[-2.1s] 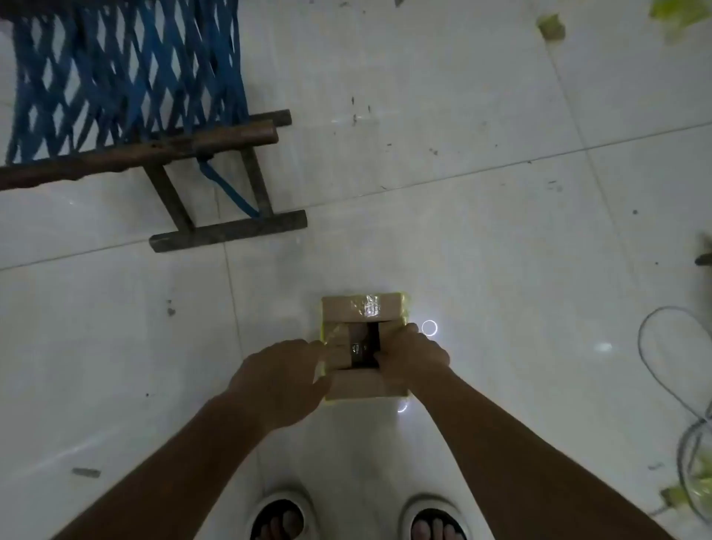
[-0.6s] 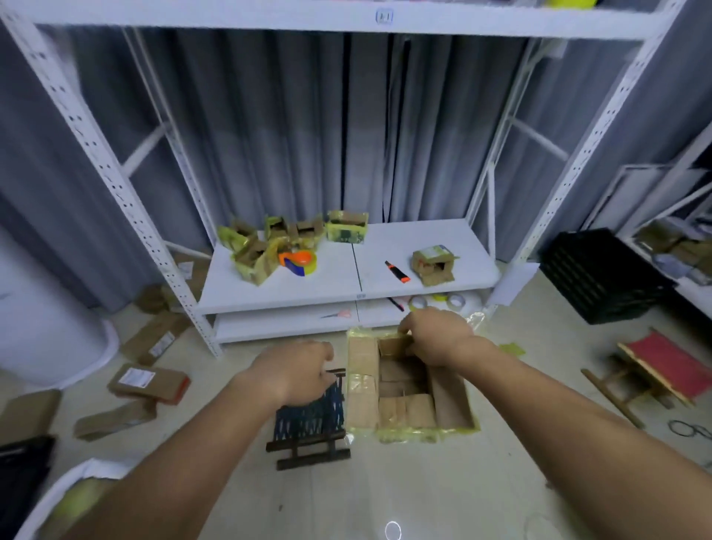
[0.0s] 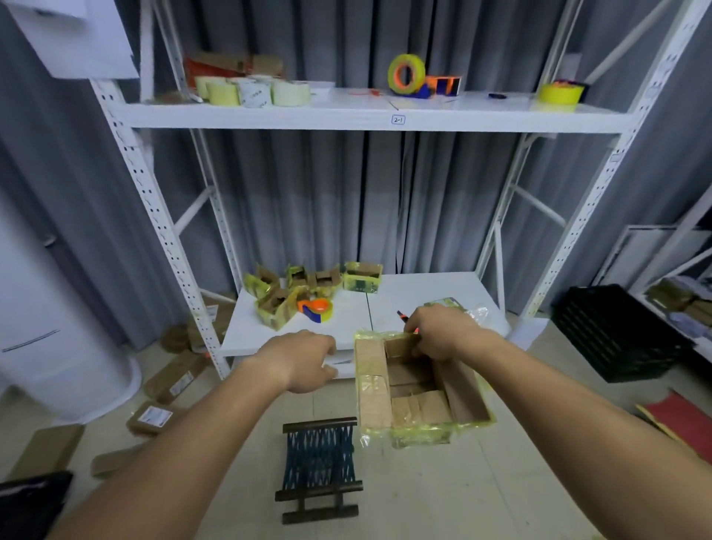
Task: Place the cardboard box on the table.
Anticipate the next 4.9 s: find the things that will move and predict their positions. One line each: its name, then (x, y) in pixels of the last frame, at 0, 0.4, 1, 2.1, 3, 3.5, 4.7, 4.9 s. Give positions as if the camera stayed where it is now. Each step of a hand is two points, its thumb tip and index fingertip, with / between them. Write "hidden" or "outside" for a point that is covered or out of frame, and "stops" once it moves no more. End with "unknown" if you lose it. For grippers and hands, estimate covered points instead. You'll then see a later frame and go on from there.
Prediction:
small cardboard box with yellow tape: (417, 386) (441, 333) (378, 285) (356, 233) (331, 265) (337, 298) (341, 315) (344, 318)
left hand: (336, 366)/(334, 348) (366, 314)/(360, 300) (316, 274)/(314, 270) (320, 219)/(314, 221) (303, 249)/(303, 252) (309, 285)/(306, 287) (310, 305)/(310, 303) (310, 305)/(311, 302)
right hand: (417, 351)/(408, 339) (436, 299)/(424, 289) (376, 257)/(366, 256) (358, 214)/(351, 217) (332, 247)/(328, 249) (337, 283)/(334, 281) (339, 302)/(341, 297) (343, 303)/(343, 298)

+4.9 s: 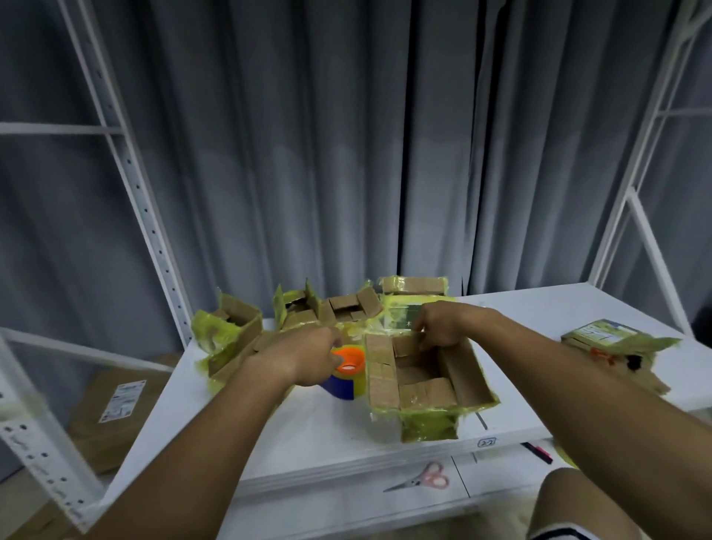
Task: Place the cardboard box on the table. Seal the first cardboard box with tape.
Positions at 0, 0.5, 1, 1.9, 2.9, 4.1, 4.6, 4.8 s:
small cardboard box with yellow tape: (426, 382) (415, 379) (413, 380) (415, 372) (305, 385) (302, 378) stops
left hand: (343, 354)/(342, 347) (356, 362)/(357, 356) (373, 355)/(372, 355) (394, 365)/(381, 366) (276, 379)/(269, 384) (272, 371)/(268, 375) stops
right hand: (420, 345)/(413, 332) (410, 347)/(403, 340) (413, 347)/(403, 343) (449, 363)/(440, 354) (362, 349)/(357, 354) (364, 354)/(368, 358) (344, 382)/(353, 383) (345, 390)/(353, 386)

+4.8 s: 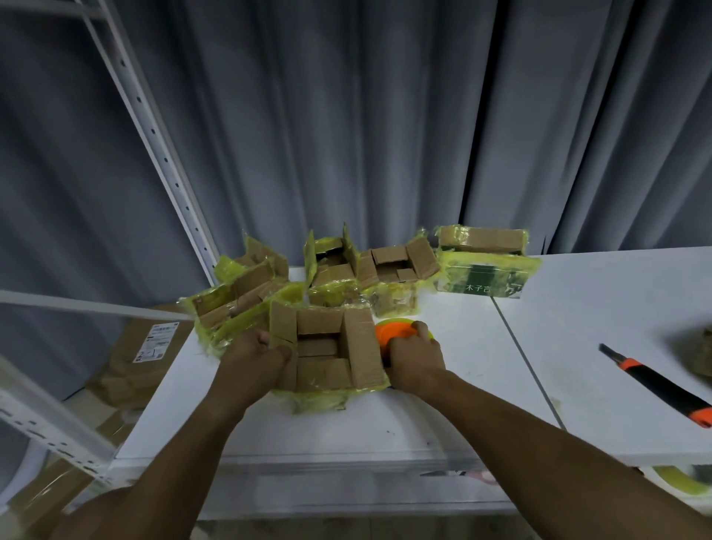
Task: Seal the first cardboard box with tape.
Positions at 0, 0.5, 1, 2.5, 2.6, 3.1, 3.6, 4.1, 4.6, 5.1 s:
small cardboard box with yellow tape: (324, 356) (349, 358) (392, 367) (427, 369) (428, 367) (416, 359) (427, 363) (440, 361) (408, 337) (402, 366)
blue and orange tape dispenser with yellow tape: (394, 340) (437, 319) (493, 311) (508, 304) (510, 305) (566, 307) (563, 314) (611, 322) (556, 317) (495, 301)
left hand: (285, 346)/(282, 349) (312, 351)/(309, 356) (355, 358)/(345, 355) (436, 315)/(443, 281) (439, 319)/(449, 280) (439, 311)/(443, 279) (474, 297)/(469, 287) (487, 330)/(465, 272) (405, 344)/(417, 327) (388, 403)/(421, 385)
right hand: (384, 370)/(394, 364) (434, 315)/(447, 321) (484, 296)/(496, 308) (498, 290)/(498, 300) (500, 292)/(501, 303) (552, 292)/(551, 300) (550, 301)/(545, 311) (592, 309)/(580, 319) (547, 299)/(535, 306) (492, 281)/(484, 283)

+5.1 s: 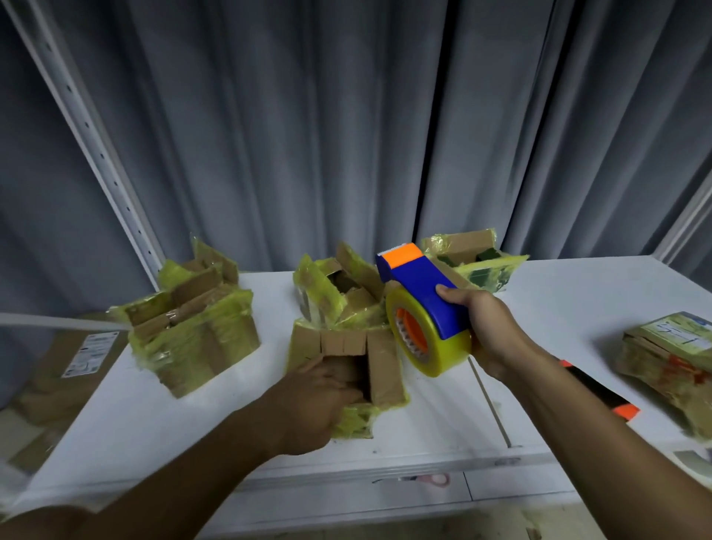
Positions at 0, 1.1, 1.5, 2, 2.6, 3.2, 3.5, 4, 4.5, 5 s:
small cardboard box with yellow tape: (347, 374) (327, 414) (323, 419) (353, 416) (356, 408) (349, 420) (344, 417) (323, 423) stops
blue and orange tape dispenser with yellow tape: (425, 311) (473, 290) (466, 317) (442, 330) (429, 340) (429, 347) (421, 360) (395, 399) (386, 392) (372, 378)
left hand: (331, 413)/(367, 393) (301, 457)/(332, 423) (330, 457)/(285, 356) (337, 427)/(337, 359) (385, 450)/(358, 380) (331, 414)/(348, 400) (337, 446)/(345, 404) (315, 413)/(327, 400) (301, 407)/(318, 417) (309, 400)/(326, 391)
right hand: (432, 289)/(426, 291) (493, 271)/(487, 269) (489, 295)/(477, 293) (462, 310)/(450, 304) (449, 320)/(437, 313) (456, 325)/(440, 317) (458, 337)/(431, 329) (421, 354)/(395, 364) (389, 350)/(375, 364) (358, 348)/(360, 359)

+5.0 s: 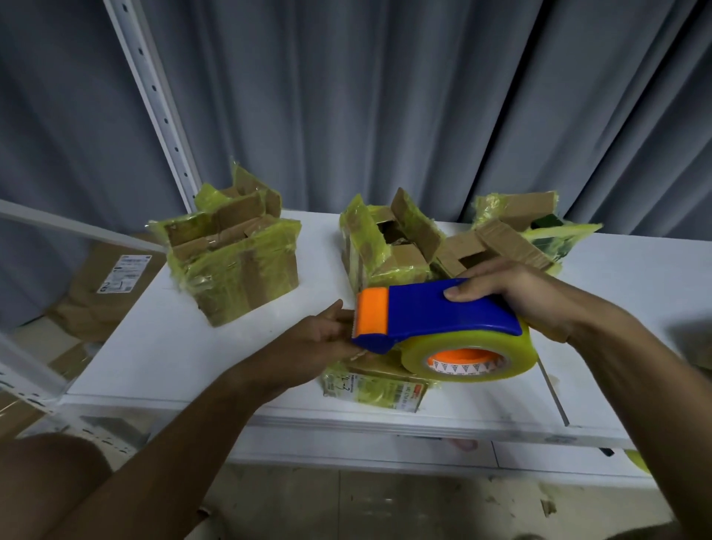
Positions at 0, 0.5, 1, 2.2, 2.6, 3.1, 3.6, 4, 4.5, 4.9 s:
small cardboard box with yellow tape: (376, 376) (378, 373) (375, 376) (375, 376) (374, 379) (377, 380) (379, 378) (379, 379) (387, 371) (392, 371)
blue and orange tape dispenser with yellow tape: (451, 331) (433, 329) (434, 331) (425, 332) (416, 330) (419, 329) (419, 326) (419, 325) (454, 324) (461, 326)
left hand: (368, 346)/(382, 340) (343, 339)/(338, 339) (344, 326)/(353, 326) (342, 330)/(342, 338) (345, 335)/(324, 330) (343, 328)/(352, 313) (355, 320)/(355, 305) (349, 326)/(354, 311) (347, 323)/(357, 315) (366, 333)/(363, 314)
right hand: (444, 295)/(432, 309) (398, 281)/(423, 309) (427, 281)/(417, 307) (396, 287)/(406, 310) (377, 268)/(390, 293) (391, 281)/(399, 299) (398, 264)/(395, 283) (398, 272)/(392, 296) (434, 282)/(434, 298) (429, 283)/(439, 308)

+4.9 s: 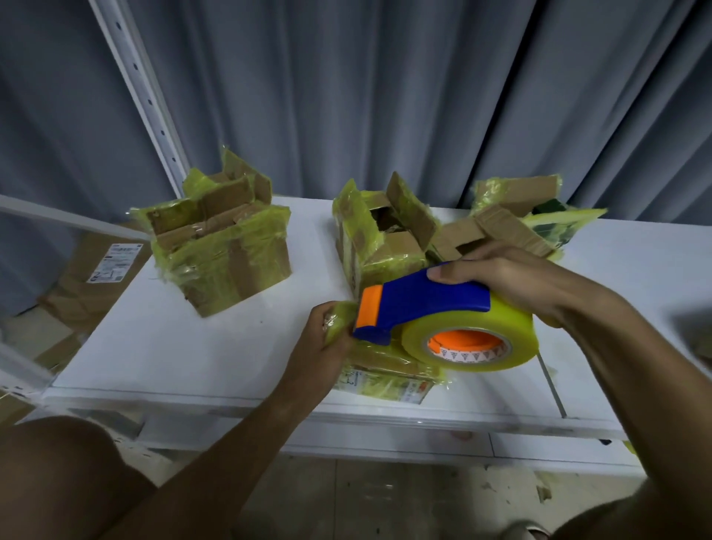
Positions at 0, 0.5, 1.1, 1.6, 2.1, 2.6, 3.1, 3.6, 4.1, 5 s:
small cardboard box with yellow tape: (384, 364) (385, 362) (390, 363) (386, 355) (380, 350) (386, 348) stops
blue and orange tape dispenser with yellow tape: (454, 318) (483, 330) (484, 338) (513, 347) (508, 347) (564, 374) (555, 380) (578, 392) (536, 385) (584, 412)
left hand: (357, 325)/(355, 305) (350, 314)/(348, 299) (395, 373)/(379, 328) (389, 368)/(381, 321) (410, 378)/(401, 335) (407, 375)/(402, 332) (431, 385)/(427, 331) (434, 385)/(425, 329) (432, 381)/(436, 329) (440, 380)/(438, 332)
right hand: (419, 274)/(431, 299) (453, 300)/(465, 313) (460, 284)/(464, 305) (495, 301)/(496, 322) (489, 296)/(484, 320) (554, 333)/(546, 356) (542, 333)/(535, 358) (568, 365)/(561, 383) (496, 327)/(520, 346) (538, 341)/(553, 382)

